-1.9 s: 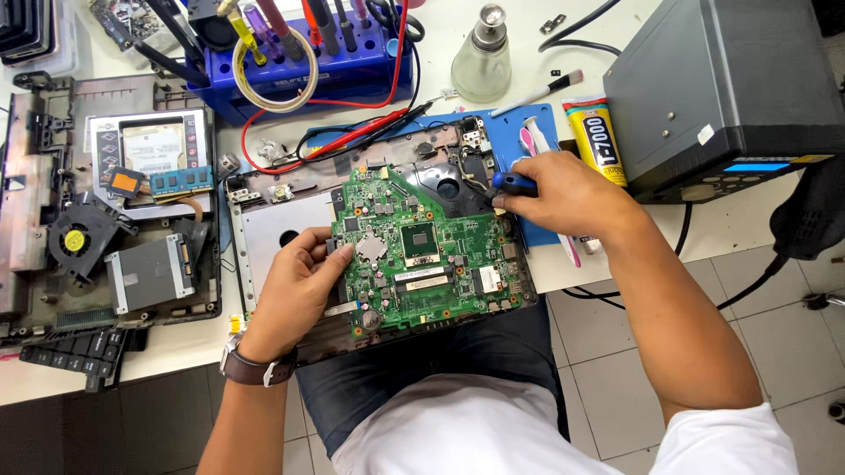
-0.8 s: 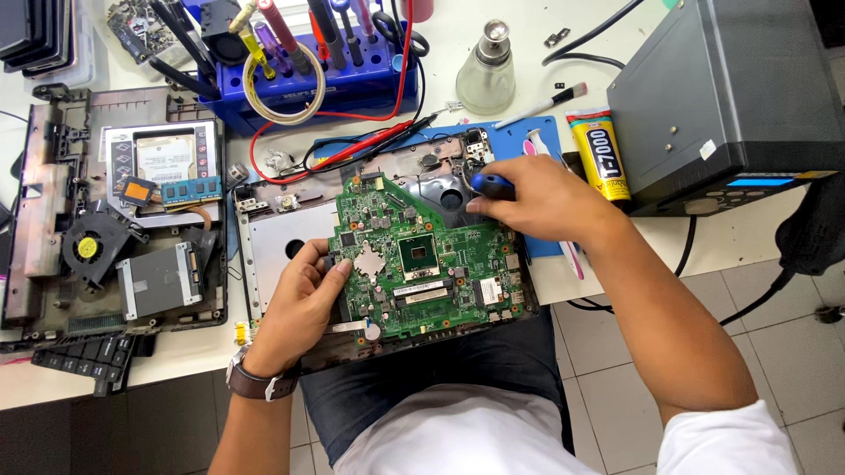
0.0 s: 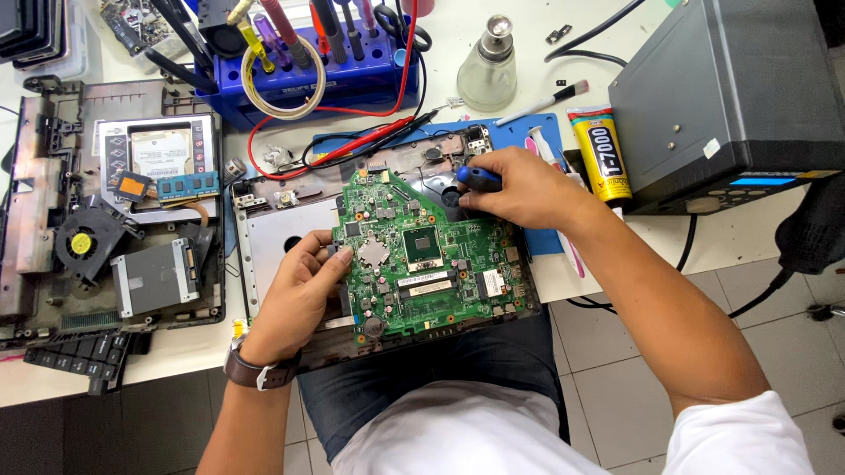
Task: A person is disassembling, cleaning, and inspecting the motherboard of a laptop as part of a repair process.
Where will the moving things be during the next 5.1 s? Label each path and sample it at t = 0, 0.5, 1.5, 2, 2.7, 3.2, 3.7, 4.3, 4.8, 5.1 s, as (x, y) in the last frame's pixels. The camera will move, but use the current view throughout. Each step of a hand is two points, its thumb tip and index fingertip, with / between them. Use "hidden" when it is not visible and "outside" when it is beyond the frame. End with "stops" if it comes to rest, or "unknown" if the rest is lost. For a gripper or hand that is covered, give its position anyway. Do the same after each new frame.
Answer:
green laptop motherboard: (422, 257) (406, 249) (577, 147) (570, 145) (571, 132) (566, 130) (571, 132) (570, 136) stops
blue and black screwdriver: (478, 178) (407, 315) (655, 195) (644, 173) (648, 159) (643, 155) (651, 152) (647, 161) (642, 170) (643, 169)
left hand: (350, 247)/(357, 237) (334, 236)/(337, 235) (448, 257)/(447, 230) (469, 210)/(487, 184) (486, 186)/(481, 183) (486, 182)/(483, 179) (497, 185)/(495, 182) (491, 183)/(490, 182) (489, 188)/(489, 188) (491, 191)/(489, 190)
right hand: (467, 202)/(464, 193) (412, 342)/(390, 274) (586, 181)/(609, 173) (584, 159)/(603, 162) (571, 154)/(589, 146) (561, 147)/(591, 129) (571, 156)/(593, 137) (576, 157)/(591, 147) (580, 158)/(601, 158) (586, 161)/(606, 162)

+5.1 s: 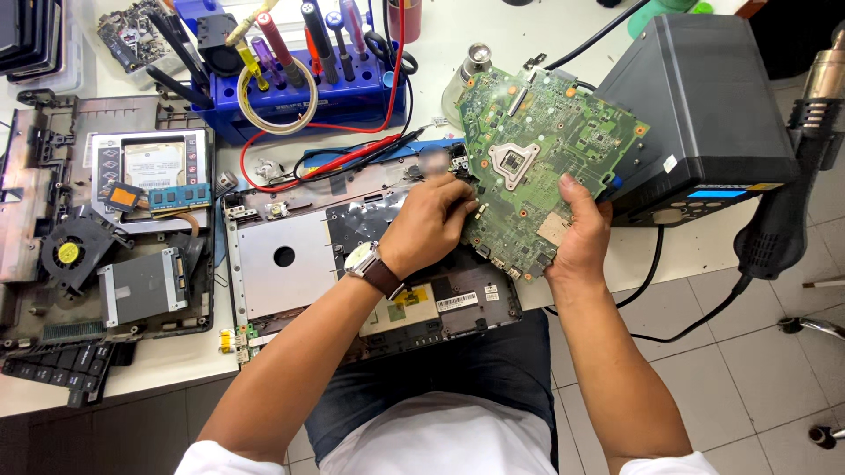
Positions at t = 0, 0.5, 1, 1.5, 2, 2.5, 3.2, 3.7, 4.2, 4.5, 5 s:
green laptop motherboard: (545, 161) (544, 162) (548, 160) (553, 158) (551, 157) (553, 154) (549, 156) (549, 157) (565, 150) (555, 160) (591, 123)
blue and black screwdriver: (613, 186) (611, 186) (616, 181) (621, 180) (618, 179) (621, 180) (615, 180) (616, 182) (630, 177) (624, 183) (683, 181)
left hand: (475, 205)/(473, 205) (474, 205)/(469, 206) (472, 208)/(471, 202) (473, 208)/(472, 204) (476, 208)/(474, 201) (475, 200)/(473, 196) (473, 203)/(471, 201) (473, 203)/(470, 203) (468, 200)/(466, 201) (466, 190)/(467, 189) (462, 227)/(463, 167)
right hand: (561, 178)/(580, 179) (559, 174)/(571, 172) (562, 178)/(574, 167) (558, 176)/(572, 166) (560, 177)/(565, 165) (562, 177)/(566, 163) (559, 174)/(570, 165) (562, 175)/(565, 164) (575, 170)/(575, 157) (565, 180)/(585, 164) (607, 176)/(622, 154)

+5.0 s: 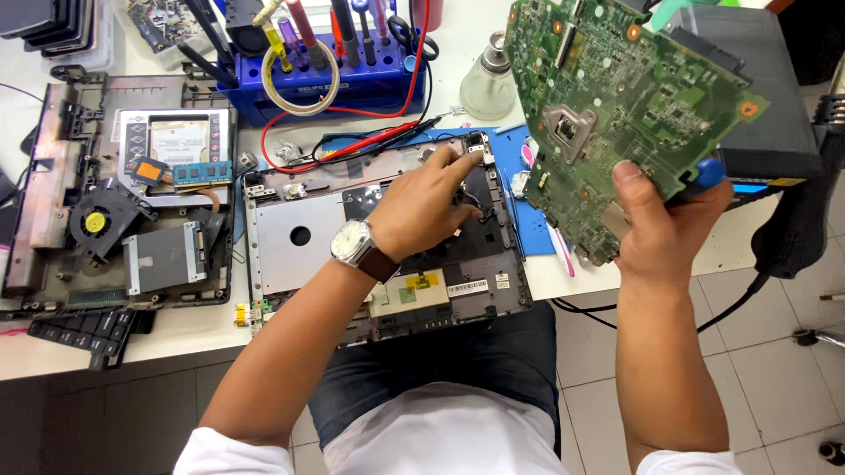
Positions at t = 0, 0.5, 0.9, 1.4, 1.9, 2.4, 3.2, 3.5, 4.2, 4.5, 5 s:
green laptop motherboard: (614, 112) (495, 121) (371, 190) (291, 203) (243, 208) (300, 201) (411, 179) (370, 187) outside outside outside
blue and black screwdriver: (704, 175) (607, 101) (433, 111) (377, 94) (401, 186) (464, 215) (464, 215) (464, 215) (464, 215) hidden hidden
pink and white toothbrush: (560, 244) (560, 244) (560, 244) (560, 244) (560, 244) (560, 244) (525, 173) (558, 128) outside outside outside
left hand: (478, 215)/(482, 155) (365, 160)/(305, 95) (310, 200)/(245, 127) (194, 223)/(217, 227) (168, 269)/(187, 271) (225, 266)/(242, 265) (336, 218)/(350, 222) (296, 237)/(312, 241) outside outside outside
right hand: (627, 166)/(644, 144) (535, 142)/(551, 106) (404, 166)/(407, 150) (333, 96)/(346, 90) (399, 207)/(395, 177) (452, 190)/(458, 174) (530, 195)/(536, 183) (560, 145)/(564, 139) outside outside outside

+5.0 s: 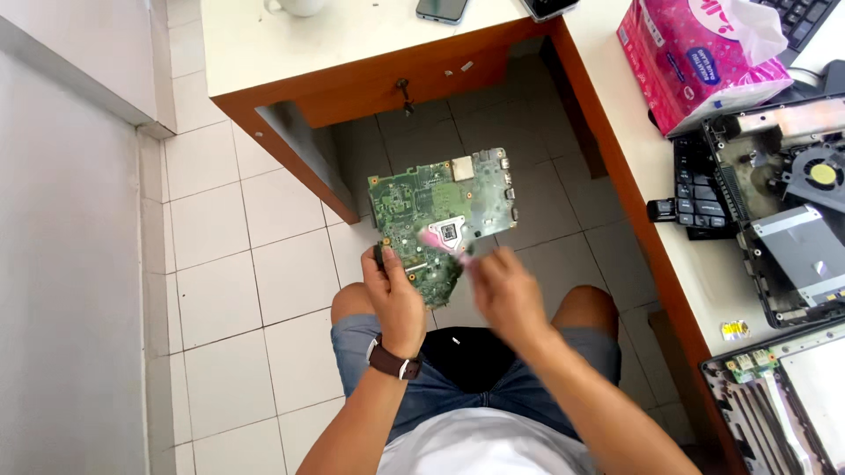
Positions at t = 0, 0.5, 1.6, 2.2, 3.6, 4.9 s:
green laptop motherboard: (437, 218) (422, 231) (449, 239) (427, 237) (401, 244) (435, 276)
pink and white toothbrush: (452, 251) (463, 209) (535, 196) (515, 197) (404, 266) (455, 225)
left hand: (385, 253)/(398, 257) (372, 250)/(383, 256) (443, 299)/(372, 238) (433, 307)/(355, 221) (358, 233)/(356, 223) (392, 265)/(393, 257)
right hand: (473, 272)/(475, 272) (490, 243)/(489, 242) (532, 219)/(542, 220) (509, 220)/(523, 218) (443, 273)/(435, 264) (474, 243)/(476, 243)

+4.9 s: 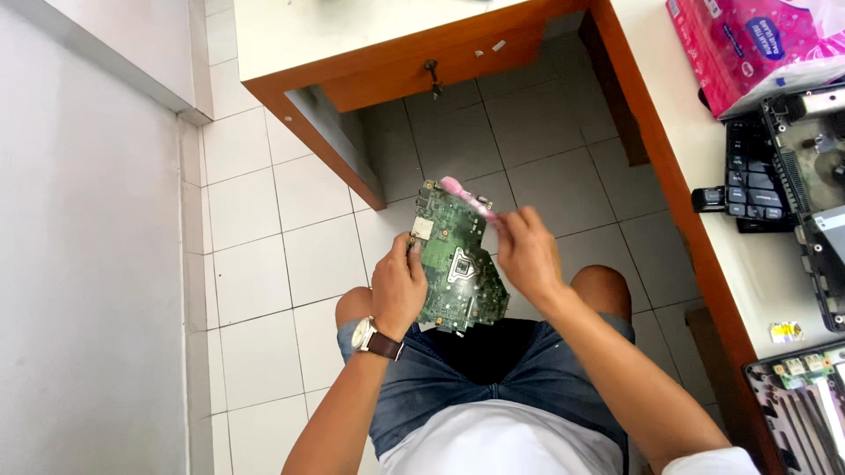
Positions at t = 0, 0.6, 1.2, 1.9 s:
green laptop motherboard: (456, 259) (450, 269) (422, 272) (366, 296)
pink and white toothbrush: (475, 205) (468, 232) (464, 225) (391, 252)
left hand: (412, 247)/(413, 238) (410, 265)/(412, 257) (376, 275)/(376, 271) (317, 309)/(324, 296)
right hand: (496, 225)/(498, 225) (486, 249)/(485, 249) (488, 233)/(484, 234) (419, 247)/(419, 246)

